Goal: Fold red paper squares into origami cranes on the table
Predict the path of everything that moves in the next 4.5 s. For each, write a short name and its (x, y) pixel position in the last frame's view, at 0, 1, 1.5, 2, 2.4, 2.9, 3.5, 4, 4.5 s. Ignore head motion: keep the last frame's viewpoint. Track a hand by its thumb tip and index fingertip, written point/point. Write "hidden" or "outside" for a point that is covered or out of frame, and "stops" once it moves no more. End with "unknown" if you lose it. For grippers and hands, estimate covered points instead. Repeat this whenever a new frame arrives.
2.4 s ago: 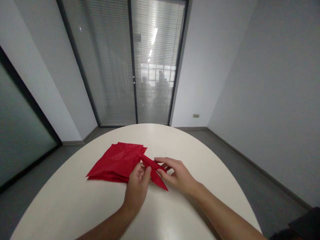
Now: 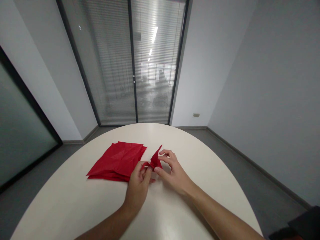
red origami paper sheet: (155, 162) (158, 165) (160, 159) (160, 159) (162, 161) (157, 164) (151, 162) (149, 162) (150, 160)
left hand: (153, 167)/(152, 166) (151, 169)/(152, 166) (149, 168)/(149, 163) (145, 165)/(145, 164) (155, 165)/(154, 157) (154, 162)/(154, 157) (150, 161)/(151, 157) (152, 164)/(151, 157) (154, 164)/(153, 161)
right hand: (155, 167)/(154, 160) (161, 157)/(158, 158) (167, 154)/(164, 150) (167, 153)/(162, 152) (167, 153)/(164, 150) (173, 146)/(169, 147) (163, 166)/(158, 155) (165, 161)/(160, 159) (168, 158)/(166, 156)

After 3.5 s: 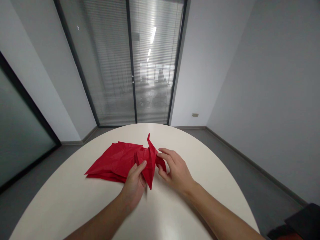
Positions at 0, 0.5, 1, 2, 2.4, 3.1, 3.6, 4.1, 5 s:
red origami paper sheet: (149, 162) (147, 161) (149, 159) (147, 162) (145, 161) (146, 164) (144, 161) (149, 155) (152, 153)
left hand: (149, 160)/(149, 156) (151, 163)/(150, 156) (153, 164)/(151, 161) (157, 170)/(153, 175) (153, 169)/(145, 178) (153, 175)/(146, 163) (152, 172)/(141, 168) (152, 168)/(140, 153) (138, 154)/(138, 153)
right hand: (162, 166)/(156, 155) (164, 161)/(159, 159) (166, 157)/(164, 156) (157, 158)/(158, 155) (158, 159)/(162, 158) (153, 164)/(148, 160) (159, 153)/(155, 154) (172, 145)/(174, 141) (172, 147)/(167, 137)

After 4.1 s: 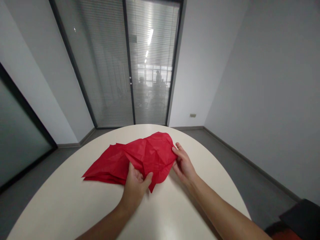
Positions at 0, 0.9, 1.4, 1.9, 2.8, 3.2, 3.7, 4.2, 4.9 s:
red origami paper sheet: (151, 158) (154, 157) (114, 150) (118, 163) (126, 162) (128, 165) (118, 162) (99, 155) (99, 155)
stack of red paper squares: (114, 163) (114, 163) (114, 163) (118, 166) (126, 164) (128, 166) (118, 164) (99, 157) (100, 156)
left hand: (154, 171)/(142, 156) (140, 157)/(140, 157) (98, 138)/(102, 137) unknown
right hand: (173, 148)/(175, 143) (173, 151)/(167, 140) (136, 153)/(128, 156) (126, 163)/(136, 150) (112, 161)/(111, 155) (127, 159)/(131, 150) (151, 161)/(151, 152) (159, 158)/(160, 151) (156, 162)/(157, 151)

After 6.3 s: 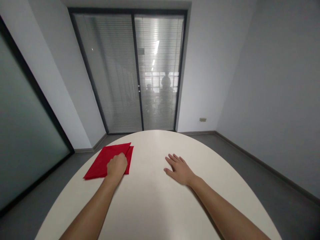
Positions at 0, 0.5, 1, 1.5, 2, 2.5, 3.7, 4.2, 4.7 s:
red origami paper sheet: (110, 159) (140, 156) (153, 176) (161, 178) (164, 182) (165, 180) (163, 177) (161, 174) (161, 173)
left hand: (123, 156)/(123, 160) (148, 158)/(148, 161) (164, 178)/(161, 167) (159, 175)/(156, 164) (163, 180)/(163, 166) (162, 177)/(161, 165) (158, 177)/(160, 165) (157, 175)/(158, 164) (158, 178)/(160, 166)
right hand: (165, 169)/(166, 158) (166, 167)/(166, 157) (171, 155)/(168, 151) (162, 172)/(161, 162) (164, 171)/(162, 162) (163, 172)/(165, 160) (162, 181)/(162, 163) (165, 179)/(165, 163) (166, 181)/(165, 163)

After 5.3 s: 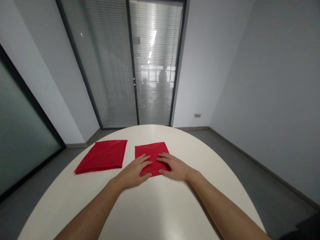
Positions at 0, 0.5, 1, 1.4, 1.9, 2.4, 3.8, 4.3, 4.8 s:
red origami paper sheet: (153, 159) (155, 156) (154, 157) (154, 156) (155, 157) (156, 157) (158, 158) (160, 159) (158, 161)
left hand: (151, 174)/(153, 163) (148, 169)/(151, 165) (145, 170)/(149, 167) (144, 164)/(145, 164) (142, 158)/(141, 154) (142, 158)/(140, 149) (153, 166)/(154, 155) (155, 170)/(157, 159) (152, 166)/(150, 156)
right hand: (160, 172)/(157, 158) (160, 175)/(158, 158) (170, 166)/(163, 161) (169, 160)/(167, 163) (171, 155)/(174, 160) (172, 151)/(172, 156) (170, 152)/(169, 147) (155, 163)/(154, 152) (163, 160)/(165, 150)

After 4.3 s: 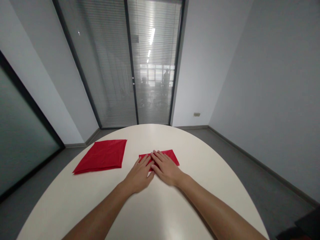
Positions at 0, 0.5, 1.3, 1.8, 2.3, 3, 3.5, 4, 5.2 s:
red origami paper sheet: (158, 159) (156, 162) (152, 160) (151, 160) (151, 161) (151, 162) (151, 160) (151, 157) (154, 154)
left hand: (153, 171)/(156, 160) (151, 167)/(148, 157) (150, 164)/(149, 158) (147, 165)/(150, 156) (146, 162)/(146, 152) (150, 167)/(153, 159) (150, 166)/(152, 166) (146, 165)/(149, 165) (146, 161)/(142, 145)
right hand: (153, 164)/(152, 153) (161, 161)/(164, 151) (156, 166)/(158, 154) (158, 168)/(152, 157) (156, 172)/(151, 158) (156, 173)/(152, 160) (160, 173)/(154, 162) (162, 166)/(157, 165) (160, 158)/(160, 149)

